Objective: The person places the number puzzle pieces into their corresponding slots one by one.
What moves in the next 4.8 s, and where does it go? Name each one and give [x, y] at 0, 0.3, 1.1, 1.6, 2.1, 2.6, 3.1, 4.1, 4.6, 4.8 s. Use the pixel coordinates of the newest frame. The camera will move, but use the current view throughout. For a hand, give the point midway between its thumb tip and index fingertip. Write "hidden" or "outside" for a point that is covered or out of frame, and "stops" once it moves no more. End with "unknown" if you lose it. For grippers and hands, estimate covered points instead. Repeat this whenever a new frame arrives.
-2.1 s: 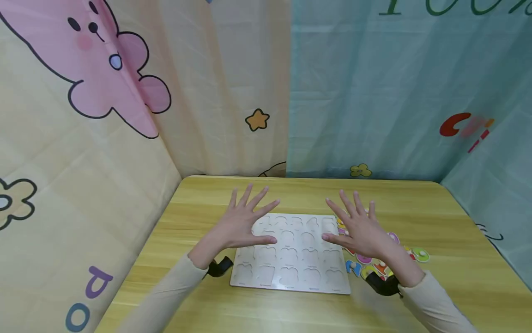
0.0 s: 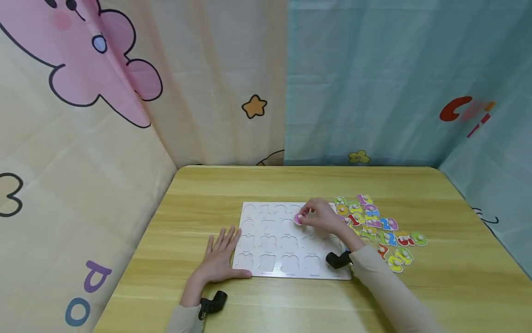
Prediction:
pink number 0 piece: [298, 219] [263, 216] [248, 210] stops
orange number 1 piece: [383, 251] [383, 251] [383, 251] [383, 251] [383, 251] [383, 251] [383, 251] [380, 248] [365, 242] [334, 233]
right hand: [298, 220] [261, 216] [245, 210] [248, 207] [262, 207] [301, 215] [374, 226] [379, 252] [364, 242] [334, 233]

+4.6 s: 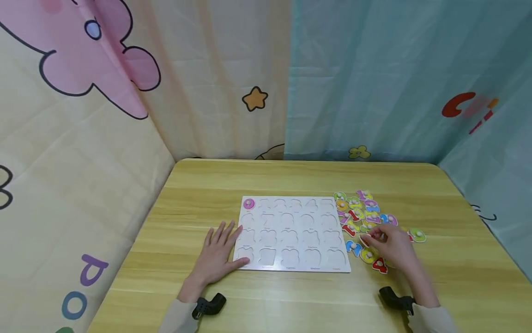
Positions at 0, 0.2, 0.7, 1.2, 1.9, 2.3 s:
orange number 1 piece: [366, 239] [335, 230] [275, 210] [265, 203] stops
right hand: [365, 239] [334, 229] [272, 208] [260, 205] [260, 206] [267, 205]

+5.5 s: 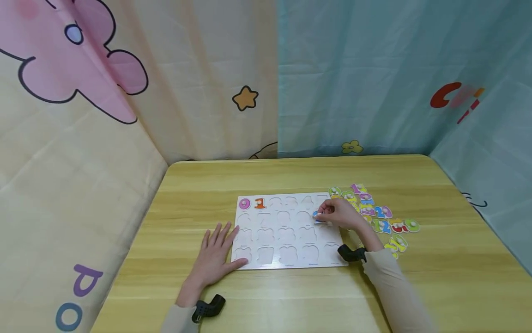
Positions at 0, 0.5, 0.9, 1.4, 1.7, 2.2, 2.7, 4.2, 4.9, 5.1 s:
blue number 2 piece: [317, 215] [285, 209] [276, 203] stops
right hand: [317, 219] [284, 211] [276, 205] [273, 202] [273, 202] [275, 204] [294, 204] [371, 205] [340, 193] [336, 190]

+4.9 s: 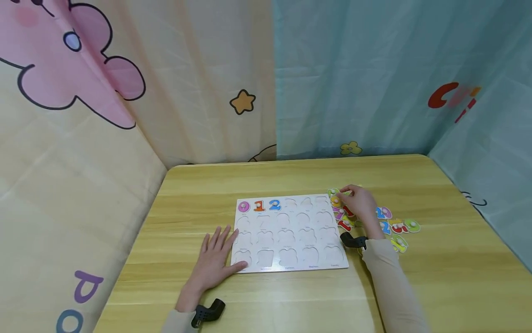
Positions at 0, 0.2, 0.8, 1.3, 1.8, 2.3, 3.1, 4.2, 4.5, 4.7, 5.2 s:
green number 3 piece: [334, 192] [334, 192] [334, 192] [336, 189] [312, 199] [291, 204] stops
right hand: [339, 194] [335, 191] [332, 192] [336, 187] [311, 198] [292, 204] [289, 205] [294, 207] [299, 207] [305, 209] [333, 220]

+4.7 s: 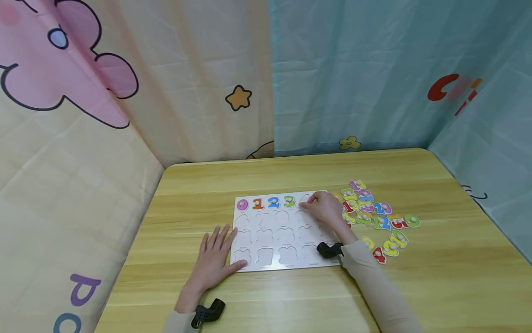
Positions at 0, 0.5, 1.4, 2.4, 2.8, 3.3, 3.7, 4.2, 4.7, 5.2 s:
red number 4 piece: [379, 254] [379, 255] [379, 255] [374, 255] [358, 246] [346, 228] [327, 217] [310, 205] [306, 200] [305, 200]
right hand: [304, 206] [333, 218] [378, 253] [373, 256] [357, 249] [345, 232] [326, 220] [309, 207] [304, 201] [303, 203]

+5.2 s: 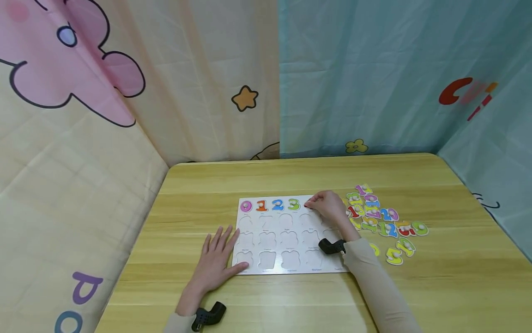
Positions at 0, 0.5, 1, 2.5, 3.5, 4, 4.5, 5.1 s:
yellow number 5 piece: [394, 256] [394, 256] [394, 256] [394, 256] [393, 255] [381, 247] [356, 226] [326, 204]
right hand: [307, 206] [308, 205] [308, 205] [380, 224] [392, 258] [382, 249] [356, 229] [326, 206]

